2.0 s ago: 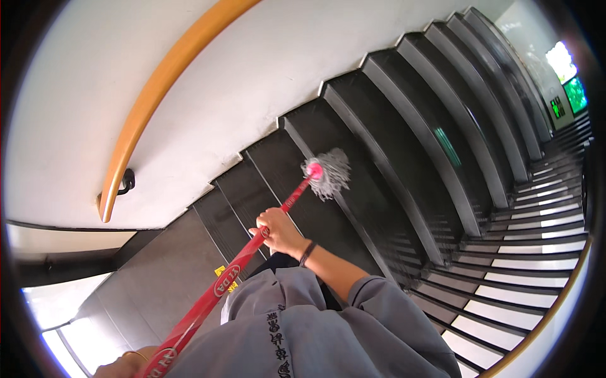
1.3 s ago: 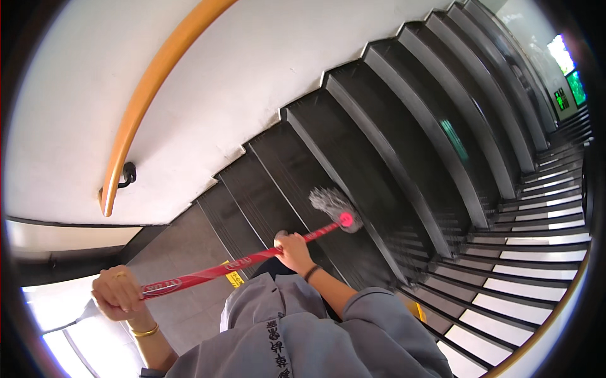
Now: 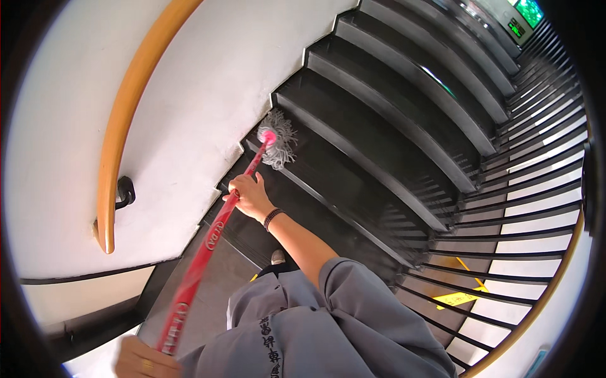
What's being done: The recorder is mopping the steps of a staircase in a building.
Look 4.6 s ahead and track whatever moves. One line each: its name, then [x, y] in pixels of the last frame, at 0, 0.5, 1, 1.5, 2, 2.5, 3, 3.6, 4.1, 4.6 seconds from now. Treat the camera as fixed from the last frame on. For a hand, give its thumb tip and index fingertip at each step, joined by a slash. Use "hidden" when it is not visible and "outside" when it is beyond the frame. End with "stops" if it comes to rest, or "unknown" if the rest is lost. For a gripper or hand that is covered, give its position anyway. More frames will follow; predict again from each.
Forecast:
red-handled string mop: [225, 211] [346, 274] [347, 273] [198, 211] [224, 260] [347, 303] [288, 265] [201, 248] [306, 289] [351, 319]
left hand: outside [207, 345]/[211, 347] [197, 366]/[199, 360] outside/[129, 374] [64, 335]/[81, 343] outside/[159, 365] outside [73, 349]/[97, 358] [151, 312]/[174, 324] outside
right hand: [225, 198]/[235, 194] [348, 255]/[356, 256] [344, 249]/[351, 255] [206, 199]/[213, 196] [239, 247]/[243, 247] [327, 279]/[335, 285] [271, 244]/[280, 245] [210, 248]/[211, 241] [304, 282]/[312, 281] [342, 298]/[348, 301]

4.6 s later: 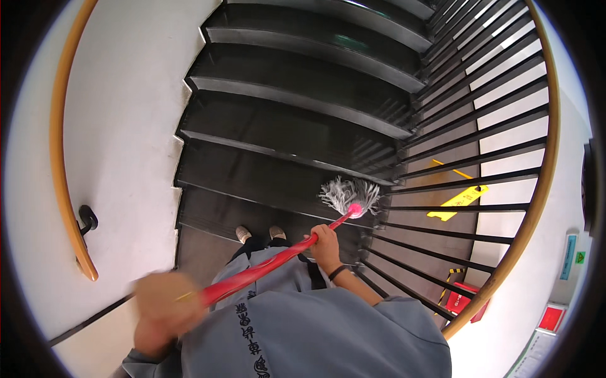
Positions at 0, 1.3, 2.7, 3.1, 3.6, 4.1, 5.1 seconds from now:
red-handled string mop: [297, 249] [140, 278] [148, 274] [156, 258] [281, 266] [223, 283] [194, 299]
left hand: [153, 343]/[155, 332] [96, 368]/[109, 369] outside [124, 363]/[134, 364] [192, 321]/[199, 327] [131, 359]/[142, 364] [117, 348]/[126, 354]
right hand: [306, 235]/[314, 235] [167, 259]/[166, 256] [161, 254]/[160, 251] [172, 239]/[169, 237] [298, 241]/[304, 241] [237, 255]/[242, 255] [213, 282]/[213, 277]

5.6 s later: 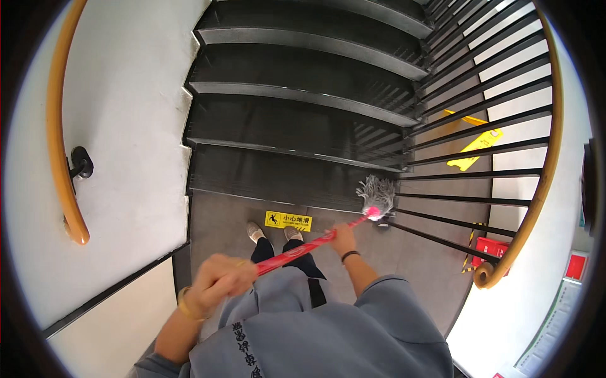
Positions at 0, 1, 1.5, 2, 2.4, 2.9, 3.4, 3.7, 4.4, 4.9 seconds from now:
red-handled string mop: [315, 243] [172, 237] [321, 243] [267, 278] [210, 293] [198, 344] [212, 349] [245, 355] [365, 340] [375, 373]
left hand: [233, 280]/[227, 293] [121, 360]/[147, 368] [243, 298]/[248, 315] outside outside outside outside outside outside outside
right hand: [326, 233]/[331, 232] [192, 228]/[192, 224] [333, 228]/[334, 224] [279, 243]/[286, 238] [207, 240]/[203, 234] [209, 298]/[207, 294] [220, 302]/[217, 301] [255, 318]/[257, 314] [365, 318]/[367, 316] [367, 361]/[370, 359]

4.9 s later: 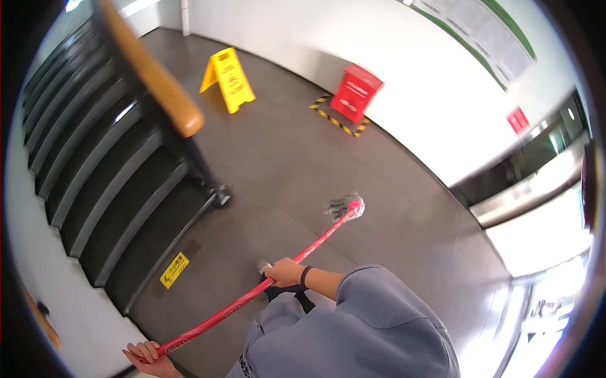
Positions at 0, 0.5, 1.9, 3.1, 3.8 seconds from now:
red-handled string mop: [262, 286] [382, 258] [462, 190] [495, 221] [511, 205]
left hand: [124, 346]/[140, 355] [326, 178]/[327, 203] [479, 110]/[472, 113] [522, 190]/[524, 191] [525, 165]/[527, 168]
right hand: [272, 283]/[274, 278] [368, 276]/[371, 276] [432, 212]/[431, 219] [465, 242]/[462, 247] [494, 218]/[493, 220]

